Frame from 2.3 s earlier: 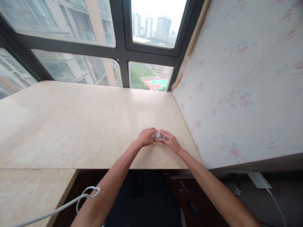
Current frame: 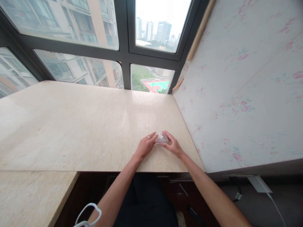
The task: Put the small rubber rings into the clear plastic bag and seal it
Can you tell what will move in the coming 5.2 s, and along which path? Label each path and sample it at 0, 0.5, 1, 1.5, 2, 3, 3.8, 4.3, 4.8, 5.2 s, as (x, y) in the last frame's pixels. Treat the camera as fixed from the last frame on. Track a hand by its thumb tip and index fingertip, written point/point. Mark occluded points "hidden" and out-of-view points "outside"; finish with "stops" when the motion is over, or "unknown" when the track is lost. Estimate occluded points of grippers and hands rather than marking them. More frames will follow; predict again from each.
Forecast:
clear plastic box base: (161, 140) (162, 140) (173, 137) stops
clear plastic lid with white label: (161, 137) (162, 137) (173, 135) stops
bunch of small colorful rubber rings: (161, 141) (163, 140) (173, 138) stops
left hand: (154, 141)/(159, 135) (151, 139)/(155, 133) (149, 137)/(153, 136) (147, 137)/(150, 135) (151, 136)/(153, 134) (151, 138)/(156, 140) (151, 138)/(154, 144) (152, 138)/(154, 143) (151, 137)/(153, 141) (151, 137)/(153, 141)
right hand: (162, 144)/(164, 130) (163, 143)/(165, 131) (173, 141)/(174, 129) (152, 147)/(149, 145) (149, 139)/(145, 141) (149, 141)/(146, 145) (149, 141)/(145, 144) (150, 141)/(147, 145) (168, 141)/(168, 135) (169, 141)/(172, 127)

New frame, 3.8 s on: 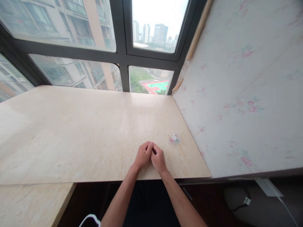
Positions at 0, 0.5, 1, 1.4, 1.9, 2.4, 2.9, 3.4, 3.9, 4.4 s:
clear plastic box base: (174, 139) (174, 139) (174, 139) (175, 140) (157, 143) (139, 147) (132, 150) stops
clear plastic lid with white label: (174, 137) (174, 137) (174, 137) (175, 138) (157, 141) (139, 145) (130, 148) stops
bunch of small colorful rubber rings: (174, 140) (174, 140) (174, 141) (175, 141) (157, 143) (139, 148) (131, 151) stops
left hand: (153, 143)/(156, 149) (153, 143)/(155, 148) (153, 142)/(154, 145) (152, 141)/(154, 145) (152, 146)/(149, 138) (138, 155)/(134, 138) (128, 157)/(125, 141) stops
right hand: (151, 146)/(146, 149) (151, 145)/(148, 150) (170, 146)/(170, 138) (171, 144)/(174, 129) (155, 150)/(157, 132) (141, 154)/(139, 137) (132, 157)/(127, 145) (134, 156)/(129, 151) (133, 156)/(130, 154) (134, 154)/(130, 149)

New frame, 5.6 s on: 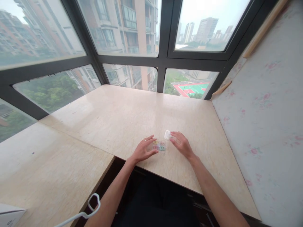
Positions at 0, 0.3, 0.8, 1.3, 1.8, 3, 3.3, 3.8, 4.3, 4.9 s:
clear plastic box base: (160, 146) (160, 146) (159, 145) (131, 133) (125, 124) (154, 138) (158, 142) (166, 142) (188, 148) (190, 150)
clear plastic lid with white label: (169, 136) (171, 135) (171, 135) (171, 135) (171, 135) (171, 136) (170, 136) (203, 134) (225, 150) (220, 147)
bunch of small colorful rubber rings: (160, 148) (160, 148) (160, 147) (133, 134) hidden (128, 125) stops
left hand: (157, 152)/(156, 139) (155, 142)/(156, 142) (157, 153)/(155, 135) (128, 130)/(128, 127) (130, 125)/(126, 118) (153, 143)/(151, 129) (157, 147)/(157, 132) (163, 147)/(163, 134) (185, 153)/(186, 138) (179, 154)/(180, 140)
right hand: (171, 139)/(169, 134) (165, 151)/(164, 138) (163, 151)/(163, 137) (164, 149)/(164, 137) (164, 149)/(162, 139) (171, 142)/(177, 129) (171, 140)/(176, 129) (198, 134)/(208, 129) (218, 150)/(230, 149) (221, 153)/(220, 150)

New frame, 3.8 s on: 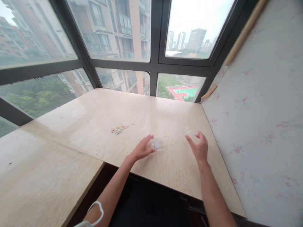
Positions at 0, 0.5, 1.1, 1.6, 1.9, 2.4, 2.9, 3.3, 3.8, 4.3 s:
clear plastic box base: (158, 145) (179, 150) (180, 152) stops
clear plastic lid with white label: (192, 136) (213, 151) (208, 148) (206, 150) stops
left hand: (154, 151)/(154, 137) (176, 156)/(177, 141) (170, 157)/(171, 143) (123, 131)/(119, 124) (118, 133)/(119, 128) (105, 132)/(107, 129) (107, 128)/(107, 126) (107, 126)/(109, 123) (110, 130)/(111, 131) (98, 130)/(99, 130)
right hand: (187, 136)/(197, 131) (206, 151)/(218, 150) (208, 154)/(208, 151) (152, 166)/(149, 165) (153, 164)/(151, 162) stops

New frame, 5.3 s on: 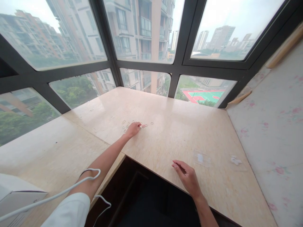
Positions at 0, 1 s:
left hand: (138, 127)/(142, 126) (150, 131)/(151, 130)

